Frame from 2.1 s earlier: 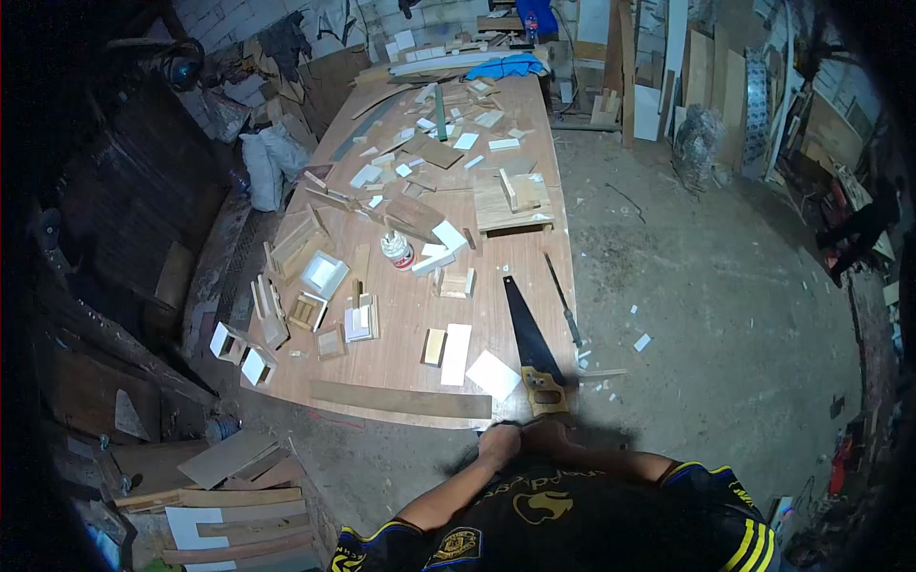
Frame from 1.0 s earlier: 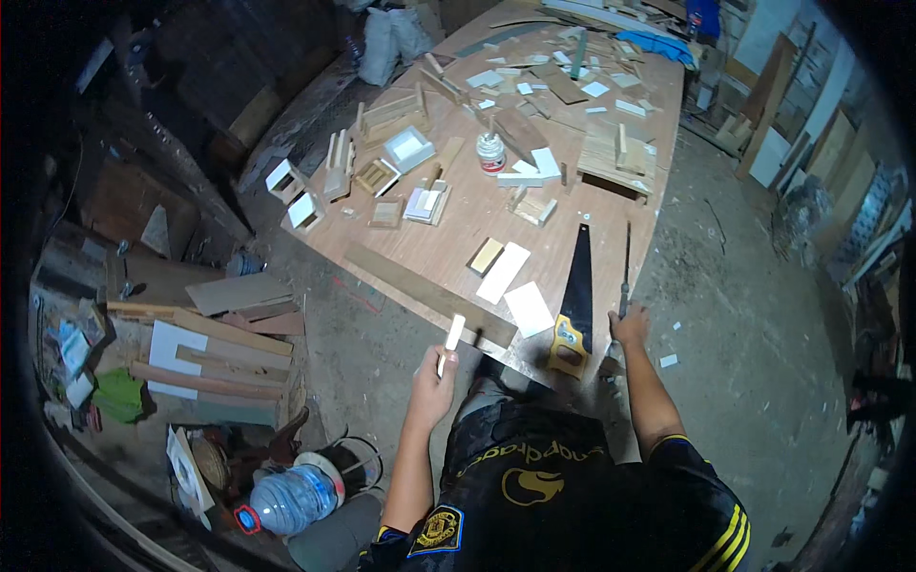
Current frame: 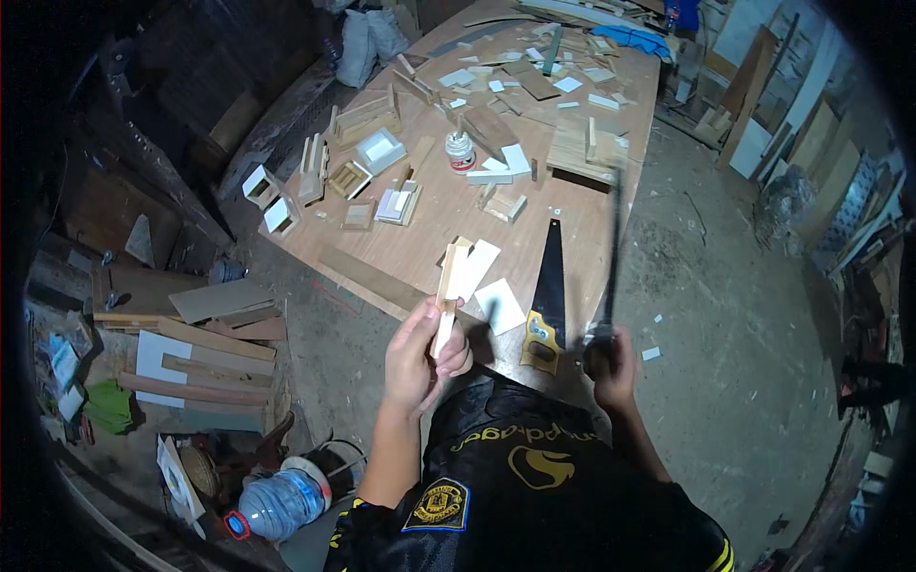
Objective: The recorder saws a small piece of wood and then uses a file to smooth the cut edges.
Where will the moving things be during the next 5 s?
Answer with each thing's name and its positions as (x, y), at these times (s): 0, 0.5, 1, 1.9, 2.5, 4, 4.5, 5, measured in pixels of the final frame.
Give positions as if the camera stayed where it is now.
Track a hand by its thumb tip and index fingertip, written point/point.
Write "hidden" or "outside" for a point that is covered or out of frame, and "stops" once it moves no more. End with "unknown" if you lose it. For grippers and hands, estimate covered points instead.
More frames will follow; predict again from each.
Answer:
long metal file with dark handle: (613, 272) (470, 334) (432, 331) (434, 344) (409, 351) (419, 331) (424, 330) (432, 320)
small notched wooden stick: (448, 297) (443, 307) (430, 311) (434, 323) (479, 334) (509, 319) (509, 314) (475, 301)
left hand: (427, 309)/(459, 301) (416, 319)/(454, 309) (419, 333)/(439, 316) (436, 353)/(446, 331) (469, 354)/(477, 339) (487, 342)/(488, 329) (492, 337)/(488, 322) (471, 330)/(473, 316)
right hand: (594, 347)/(596, 330) (542, 350)/(532, 323) (543, 345)/(532, 315) (550, 359)/(535, 335) (540, 365)/(529, 337) (543, 352)/(537, 320) (540, 346)/(538, 315) (544, 340)/(535, 309)

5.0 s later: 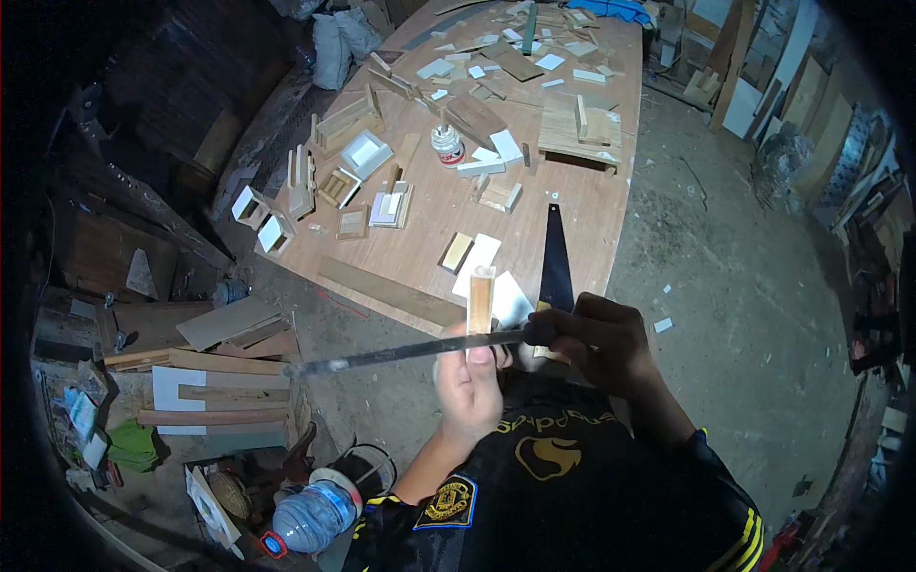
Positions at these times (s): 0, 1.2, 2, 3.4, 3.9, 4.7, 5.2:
long metal file with dark handle: (437, 346) (425, 334) (414, 325) (417, 241) (520, 193) (362, 236) (376, 229)
small notched wooden stick: (479, 315) (453, 306) (461, 302) (418, 226) (345, 196) (350, 210) (363, 209)
left hand: (478, 348)/(479, 329) (457, 337)/(466, 317) (456, 329)/(464, 318) (398, 246)/(413, 266) (332, 210)/(358, 211) (327, 223)/(361, 221) (334, 220)/(357, 235)
right hand: (554, 345)/(542, 316) (529, 344)/(524, 309) (531, 338)/(526, 311) (497, 297)/(503, 276) (549, 289)/(541, 277) (449, 303)/(452, 297) (463, 291)/(461, 270)

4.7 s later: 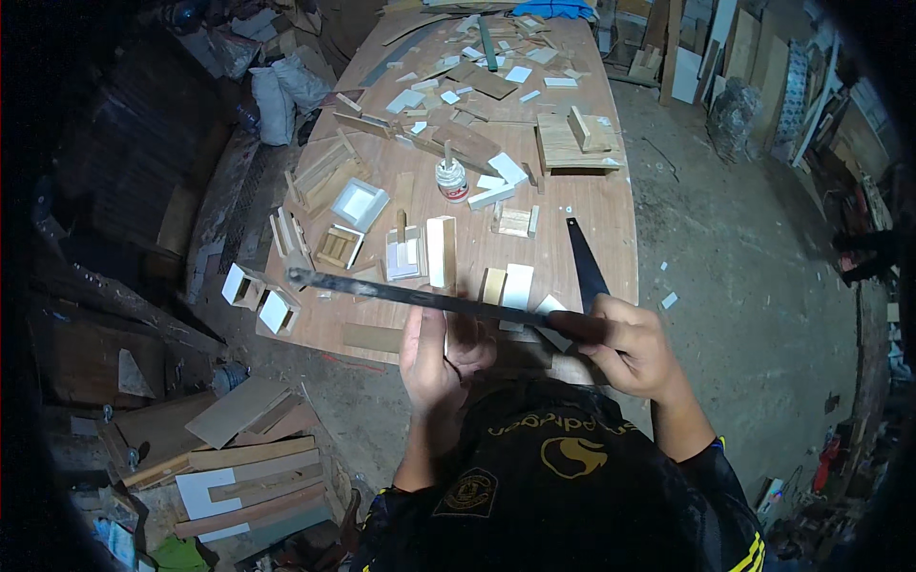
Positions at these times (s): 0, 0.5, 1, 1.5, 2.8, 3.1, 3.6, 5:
long metal file with dark handle: (458, 305) (474, 294) (501, 285) (535, 307) (643, 350) (647, 358) (625, 352) (621, 365)
small notched wooden stick: (442, 279) (461, 275) (473, 268) (490, 292) (608, 335) (623, 342) (609, 339) (634, 347)
left hand: (418, 300)/(460, 290) (425, 294)/(466, 307) (472, 285)/(471, 283) (501, 315)/(507, 321) (627, 357)/(616, 361) (637, 365)/(620, 361) (615, 360)/(607, 374) (648, 368)/(632, 373)
right hand: (584, 352)/(584, 345) (592, 336)/(583, 317) (608, 331)/(593, 309) (635, 333)/(615, 304) (700, 359)/(691, 341) (709, 367)/(700, 349) (687, 368)/(677, 351) (681, 372)/(673, 355)

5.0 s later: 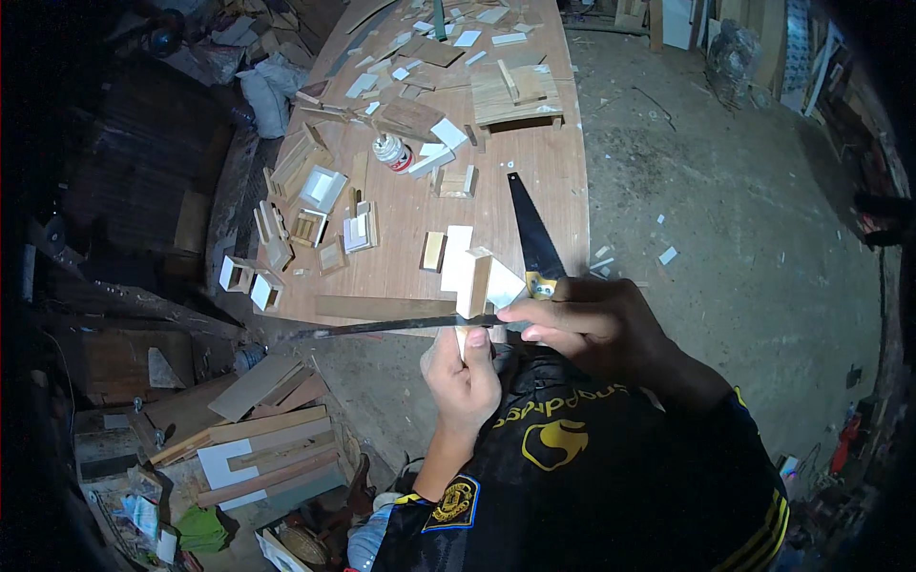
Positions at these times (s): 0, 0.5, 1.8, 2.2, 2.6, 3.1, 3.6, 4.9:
long metal file with dark handle: (437, 322) (474, 321) (453, 289) (466, 279) (459, 286) (468, 298) (571, 253) (418, 314)
small notched wooden stick: (469, 303) (467, 302) (474, 275) (476, 272) (463, 277) (487, 290) (344, 300) (403, 296)
left hand: (475, 327)/(481, 333) (472, 324)/(483, 330) (465, 302)/(482, 308) (477, 292)/(488, 303) (464, 300)/(471, 308) (479, 313)/(487, 315) (340, 324)/(369, 323) (388, 330)/(417, 302)
right hand: (536, 335)/(516, 314) (555, 338)/(533, 314) (546, 314)/(529, 292) (554, 311)/(524, 283) (549, 309)/(494, 290) (564, 332)/(510, 303) (639, 310)/(615, 282) (554, 316)/(487, 307)

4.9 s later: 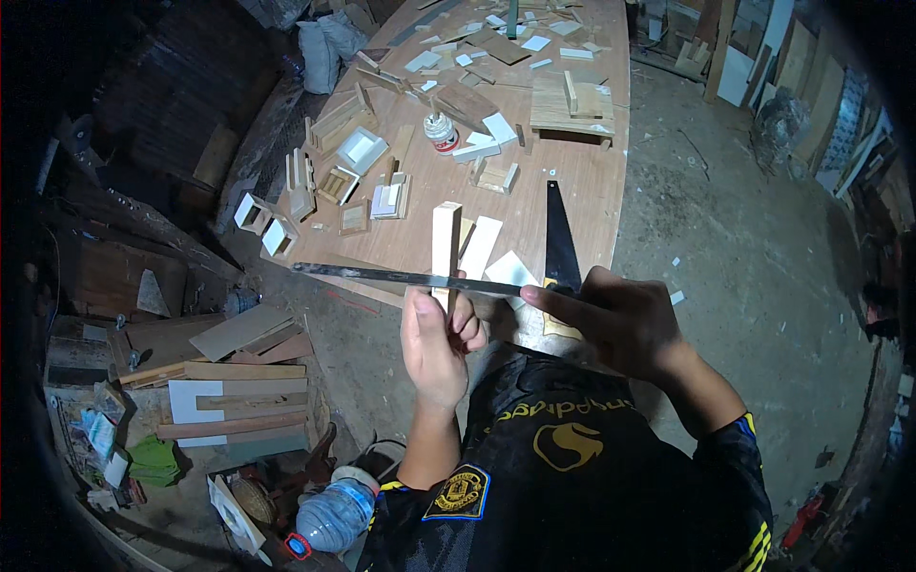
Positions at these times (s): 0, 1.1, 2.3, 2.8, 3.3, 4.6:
long metal file with dark handle: (455, 283) (474, 285) (464, 281) (418, 263) (396, 257) (401, 226)
small notched wooden stick: (445, 262) (472, 264) (447, 252) (434, 234) (411, 232) (478, 231)
left hand: (424, 291)/(455, 272) (440, 286)/(484, 284) (430, 281)/(458, 283) (433, 281)/(439, 252) (382, 241)/(404, 254) (441, 256)/(448, 255)
right hand: (582, 317)/(529, 291) (595, 311)/(572, 293) (585, 303)/(552, 287) (545, 284)/(507, 262) (486, 273)/(478, 250) (476, 268)/(480, 242)

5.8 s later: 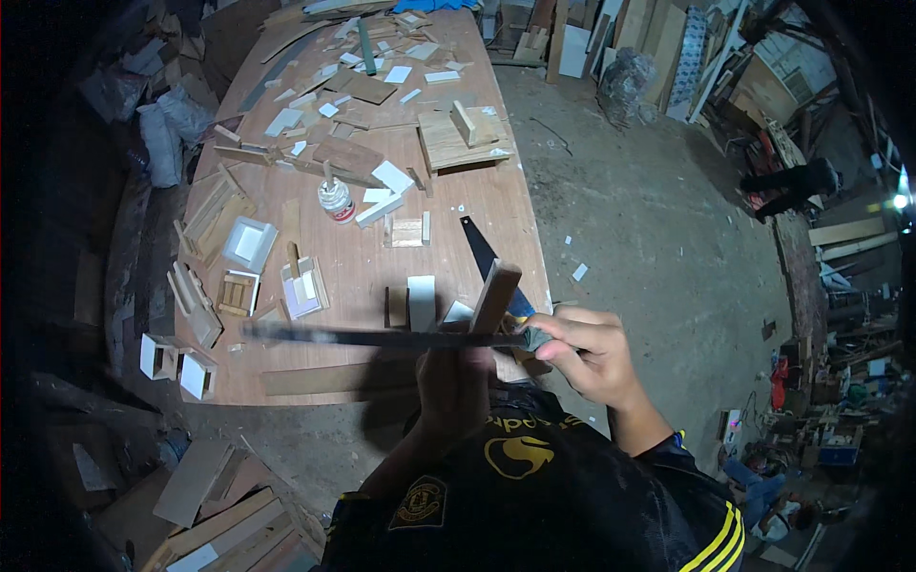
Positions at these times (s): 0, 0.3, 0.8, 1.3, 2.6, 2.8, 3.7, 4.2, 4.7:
long metal file with dark handle: (422, 340) (427, 344) (431, 322) (472, 288) (535, 265) (540, 298) (552, 240) (545, 257) (538, 276)
small notched wooden stick: (490, 309) (493, 313) (487, 297) (504, 291) (529, 275) (529, 269) (528, 241) stops
left hand: (470, 345)/(478, 345) (474, 345)/(483, 341) (470, 336)/(484, 333) (490, 319)/(494, 319) (527, 285)/(525, 283) (527, 278)/(522, 282) (532, 242)/(525, 238) stops
right hand: (540, 352)/(534, 326) (543, 353)/(535, 325) (533, 342)/(524, 322) (540, 340)/(531, 321) (547, 305)/(547, 297) (545, 301)/(547, 293) (544, 267)/(551, 266) (568, 295)/(572, 280) (548, 316)/(551, 291)

